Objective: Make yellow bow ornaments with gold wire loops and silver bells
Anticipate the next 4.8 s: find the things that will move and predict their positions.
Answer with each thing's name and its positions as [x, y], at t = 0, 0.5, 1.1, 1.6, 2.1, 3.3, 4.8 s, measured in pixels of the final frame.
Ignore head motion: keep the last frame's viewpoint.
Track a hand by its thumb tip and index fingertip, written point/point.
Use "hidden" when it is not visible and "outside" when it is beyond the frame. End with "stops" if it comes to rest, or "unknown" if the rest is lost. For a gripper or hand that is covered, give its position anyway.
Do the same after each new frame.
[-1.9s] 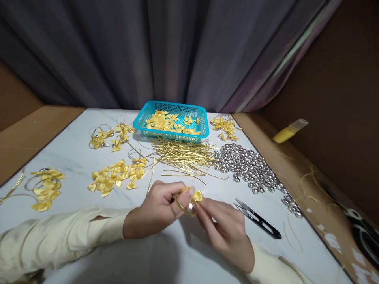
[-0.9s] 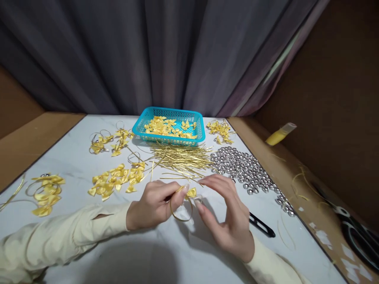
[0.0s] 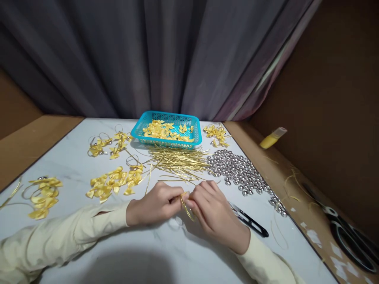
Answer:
left hand: [184, 196]/[171, 208] [186, 197]/[171, 209] [185, 202]/[172, 216] [185, 204]/[177, 217] [188, 192]/[177, 207] [188, 199]/[177, 217] [186, 200]/[172, 216]
right hand: [190, 201]/[193, 211] [194, 198]/[196, 214] [193, 206]/[192, 213] [190, 201]/[192, 214] [186, 212]/[200, 220] [198, 207]/[199, 216] [196, 216]/[202, 233]

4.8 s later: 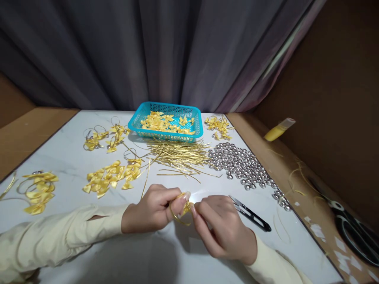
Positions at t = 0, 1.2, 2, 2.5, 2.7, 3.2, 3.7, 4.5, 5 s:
yellow bow ornament with gold loop and silver bell: [186, 206] [187, 211] [187, 208] [190, 209] [190, 209] [189, 201] [188, 202] [188, 198] [188, 198]
left hand: [186, 196]/[170, 213] [184, 204]/[173, 216] [182, 202]/[179, 216] [185, 204]/[179, 218] [186, 204]/[177, 218] [190, 193]/[179, 207] [188, 194]/[178, 206] [192, 190]/[177, 201] [188, 191]/[177, 202]
right hand: [196, 214]/[203, 231] [192, 202]/[196, 214] [189, 196]/[195, 209] [196, 187]/[205, 203] [188, 192]/[199, 207] [194, 188]/[190, 204] [197, 205]/[194, 195] [197, 205]/[196, 203] [196, 200]/[197, 203]

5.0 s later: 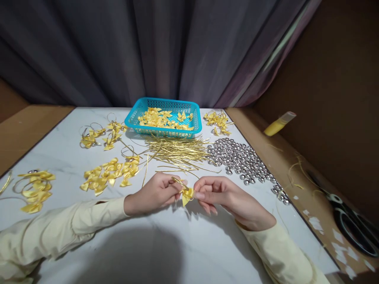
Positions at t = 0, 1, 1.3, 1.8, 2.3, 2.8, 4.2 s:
yellow bow ornament with gold loop and silver bell: [187, 194] [187, 196] [187, 203] [187, 204] [187, 199] [186, 198] [186, 207]
left hand: [187, 187]/[175, 198] [183, 191]/[174, 200] [187, 199]/[175, 206] [189, 200]/[175, 206] [188, 192]/[176, 203] [184, 191]/[172, 202] [190, 200]/[174, 210]
right hand: [194, 195]/[195, 198] [196, 190]/[194, 186] [197, 192]/[199, 187] [201, 190]/[205, 184] [200, 191]/[204, 188] [199, 193]/[203, 188] [203, 184]/[208, 177]

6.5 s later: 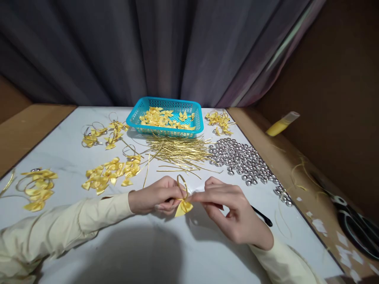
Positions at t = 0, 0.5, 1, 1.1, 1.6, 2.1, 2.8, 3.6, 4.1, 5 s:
left hand: [185, 200]/[168, 207] [185, 197]/[169, 206] [185, 198]/[168, 206] [185, 198]/[168, 206] [185, 196]/[168, 204] [187, 197]/[167, 207] [190, 201]/[175, 207] [184, 195]/[165, 207] [182, 193]/[170, 210] [183, 191]/[170, 208]
right hand: [207, 203]/[187, 207] [209, 204]/[184, 208] [210, 204]/[182, 205] [210, 204]/[182, 205] [210, 195]/[189, 197] [210, 187]/[191, 187] [214, 185]/[195, 184] [213, 188]/[198, 181] [217, 193]/[208, 184] [188, 202]/[191, 192]

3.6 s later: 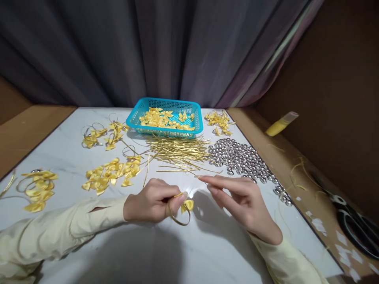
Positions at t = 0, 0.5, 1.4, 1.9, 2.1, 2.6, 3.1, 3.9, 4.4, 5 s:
yellow bow ornament with gold loop and silver bell: [186, 205] [185, 204] [185, 202] [185, 201] [185, 202] [190, 206] [189, 204] [184, 196] [183, 194] [184, 197]
left hand: [183, 195]/[164, 208] [181, 193]/[170, 210] [183, 191]/[170, 208] [183, 191]/[170, 204] [184, 194]/[171, 207] [179, 211]/[179, 212] [182, 200]/[182, 202] [179, 194]/[180, 199] [176, 190]/[178, 196] [178, 197]/[183, 186]
right hand: [212, 188]/[198, 181] [216, 193]/[207, 184] [187, 203]/[190, 192] [189, 201]/[190, 191] [188, 205]/[190, 195] [196, 212]/[198, 203] [196, 206]/[194, 201] [186, 197]/[188, 192] [184, 191]/[187, 186] [189, 194]/[188, 193]

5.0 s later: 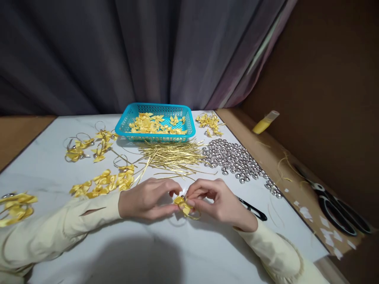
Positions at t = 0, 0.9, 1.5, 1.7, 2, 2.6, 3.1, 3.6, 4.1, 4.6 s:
left hand: [176, 206]/[181, 194] [173, 208]/[182, 212] [173, 200]/[181, 204] [173, 202]/[181, 203] [175, 205]/[182, 199] [175, 203]/[182, 202] [172, 209]/[179, 199] [175, 200]/[172, 207] stops
right hand: [187, 202]/[187, 201] [189, 207]/[187, 208] [184, 206]/[186, 202] [185, 203]/[186, 200] [186, 204]/[186, 200] [189, 207]/[184, 200] [187, 206]/[186, 199] [184, 207]/[183, 202] [182, 207]/[183, 199] [184, 204]/[181, 202]

